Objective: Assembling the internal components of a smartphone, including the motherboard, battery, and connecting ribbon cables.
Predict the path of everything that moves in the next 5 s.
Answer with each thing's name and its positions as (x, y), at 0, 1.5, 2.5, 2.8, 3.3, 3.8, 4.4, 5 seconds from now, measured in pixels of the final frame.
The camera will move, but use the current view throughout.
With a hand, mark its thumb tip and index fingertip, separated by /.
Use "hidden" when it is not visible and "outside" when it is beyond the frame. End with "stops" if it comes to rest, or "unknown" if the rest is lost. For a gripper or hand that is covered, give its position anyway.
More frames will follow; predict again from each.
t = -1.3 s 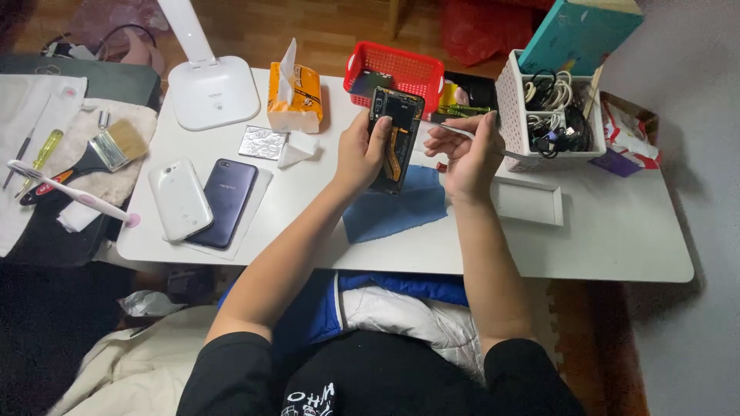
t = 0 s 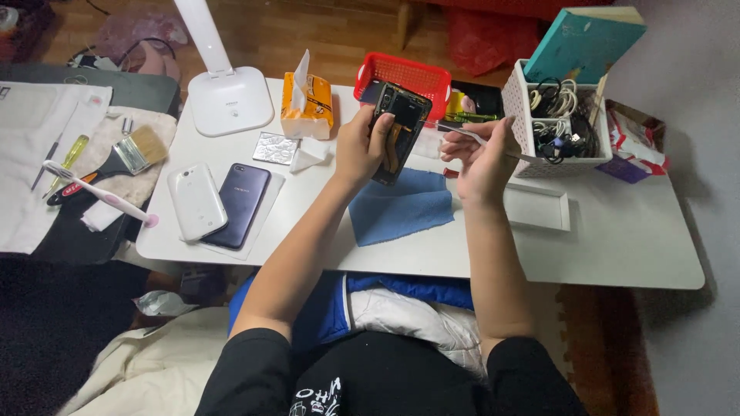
opened smartphone with orange ribbon cables: (397, 132) (399, 151) (399, 150) (399, 150) (399, 146) (395, 144) (395, 146) (395, 139)
metal tweezers: (486, 142) (477, 150) (480, 150) (480, 151) (478, 149) (479, 150) (474, 150) (470, 153)
left hand: (392, 114)/(386, 123) (391, 125)/(412, 140) (391, 123)/(413, 140) (391, 122)/(412, 140) (387, 119)/(398, 137) (387, 121)/(391, 135) (386, 124)/(390, 134) (386, 121)/(381, 130)
right hand: (509, 119)/(467, 129) (493, 124)/(456, 136) (495, 127)/(460, 136) (494, 127)/(459, 137) (493, 125)/(459, 135) (488, 125)/(456, 137) (483, 122)/(450, 136) (472, 126)/(442, 134)

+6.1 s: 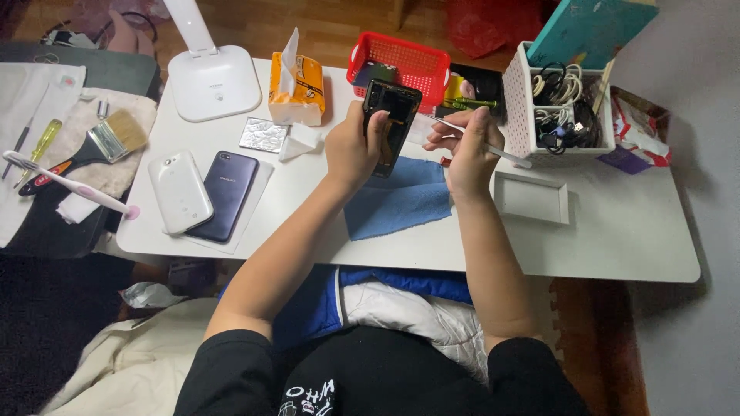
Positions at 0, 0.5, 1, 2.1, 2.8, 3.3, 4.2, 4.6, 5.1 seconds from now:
opened smartphone with orange ribbon cables: (390, 127) (390, 137) (391, 130) (390, 127) (392, 128) (389, 132) (390, 131) (382, 142) (387, 115)
metal tweezers: (478, 141) (479, 136) (478, 140) (468, 145) (471, 145) (474, 140) (471, 139) (462, 148) (466, 144)
left hand: (385, 112)/(372, 121) (390, 109)/(395, 124) (384, 108)/(380, 115) (386, 110)/(372, 120) (385, 109)/(375, 119) (387, 105)/(387, 117) (380, 106)/(380, 118) (388, 113)/(391, 135) (407, 140)/(375, 89)
right hand: (484, 113)/(446, 127) (490, 108)/(454, 124) (489, 110)/(450, 123) (475, 118)/(444, 125) (483, 122)/(446, 125) (489, 113)/(450, 123) (488, 112)/(448, 121) (468, 120)/(437, 133) (476, 116)/(440, 130)

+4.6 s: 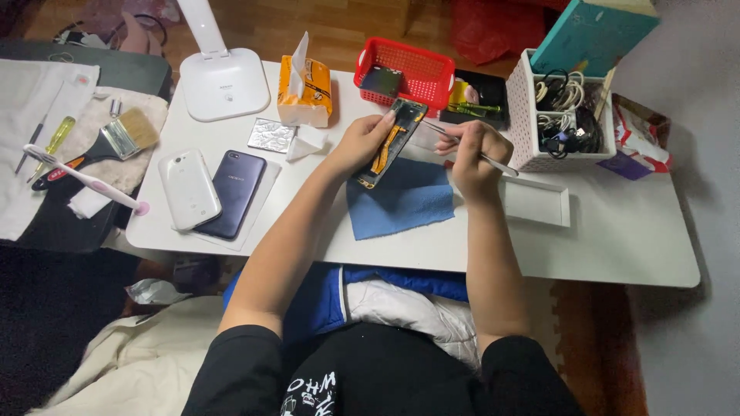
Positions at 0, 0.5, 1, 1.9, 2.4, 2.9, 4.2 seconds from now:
opened smartphone with orange ribbon cables: (390, 143) (397, 117) (392, 125) (412, 174) (405, 182) stops
metal tweezers: (468, 149) (473, 146) (495, 139) (489, 140) (489, 149) (489, 146) (478, 159)
left hand: (396, 115)/(398, 137) (414, 142)/(384, 91) (411, 136)/(386, 90) (409, 195)/(407, 150) (434, 154)/(433, 150) (437, 154)/(425, 160) (421, 130)/(424, 131)
right hand: (475, 122)/(444, 135) (482, 119)/(447, 132) (515, 108)/(474, 127) (527, 111)/(476, 132) (525, 121)/(472, 150) (519, 116)/(470, 148) (485, 137)/(453, 148)

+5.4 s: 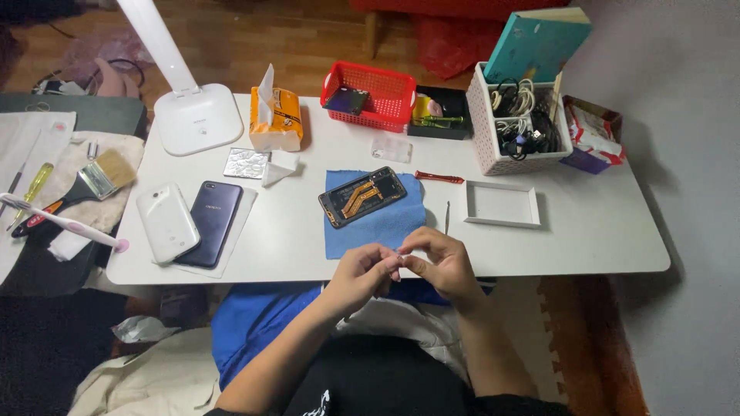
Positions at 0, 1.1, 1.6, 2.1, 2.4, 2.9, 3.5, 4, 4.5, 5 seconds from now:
left hand: (395, 260)/(397, 268) (399, 267)/(397, 266) (402, 296)/(398, 298) (398, 295)/(397, 295) (399, 295)/(396, 297) (398, 298)/(391, 307) (397, 305)/(385, 312) (398, 295)/(389, 305) stops
right hand: (401, 261)/(398, 249) (402, 252)/(400, 265) (402, 277)/(414, 300) (401, 279)/(418, 301) (400, 277)/(413, 301) (410, 281)/(415, 305) (402, 285)/(412, 310) (406, 279)/(410, 304) stops

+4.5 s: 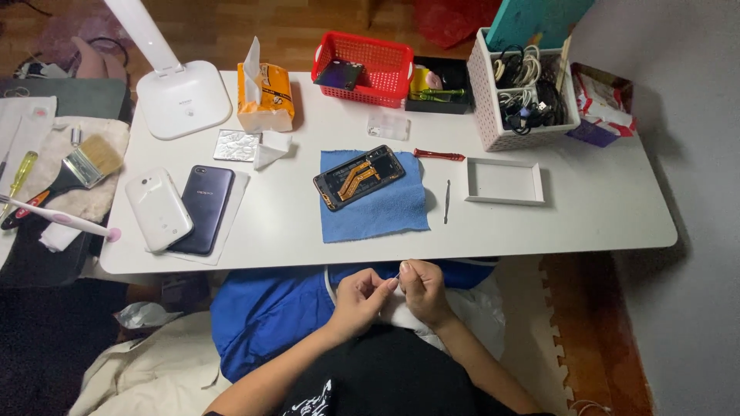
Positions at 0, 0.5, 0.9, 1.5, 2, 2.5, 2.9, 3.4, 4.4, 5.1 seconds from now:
opened smartphone with orange ribbon cables: (358, 177) (358, 177) (358, 177) (358, 177) (358, 177) (358, 177) (358, 177) (362, 184) (348, 141) (353, 144)
metal tweezers: hidden hidden hidden (377, 199) (378, 196) (381, 188) (377, 145) (441, 109) (442, 132) (447, 143)
left hand: (396, 282)/(387, 291) (392, 281)/(382, 293) (395, 264)/(384, 282) (383, 187)/(389, 203) (384, 184)/(385, 202) (380, 148)/(386, 162) (380, 94)/(380, 112) (396, 178)/(375, 145) (349, 101)/(356, 96) (346, 103)/(357, 94)
right hand: (403, 261)/(408, 291) (402, 261)/(405, 291) (402, 243)/(399, 277) (407, 224)/(394, 233) (409, 220)/(399, 230) (392, 204)/(409, 175) (379, 143)/(392, 85) (433, 101)/(424, 110) (438, 133)/(447, 136) (357, 179)/(361, 120)

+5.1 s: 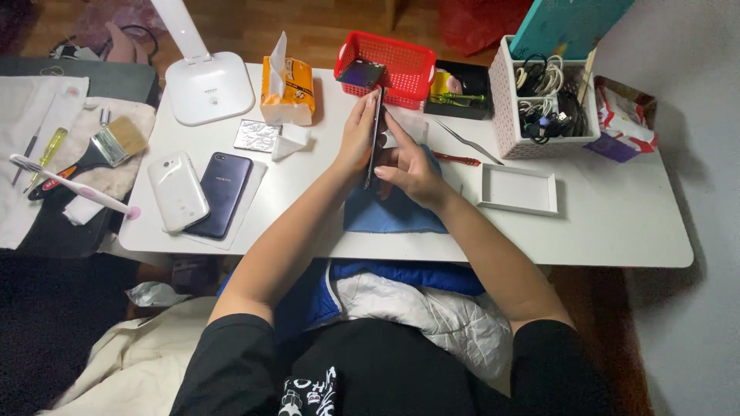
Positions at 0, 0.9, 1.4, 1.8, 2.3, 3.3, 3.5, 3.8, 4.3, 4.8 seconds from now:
right hand: (375, 171)/(383, 113) (375, 177)/(378, 120) (375, 178)/(377, 122) (374, 178)/(375, 118) (374, 177)/(373, 118) stops

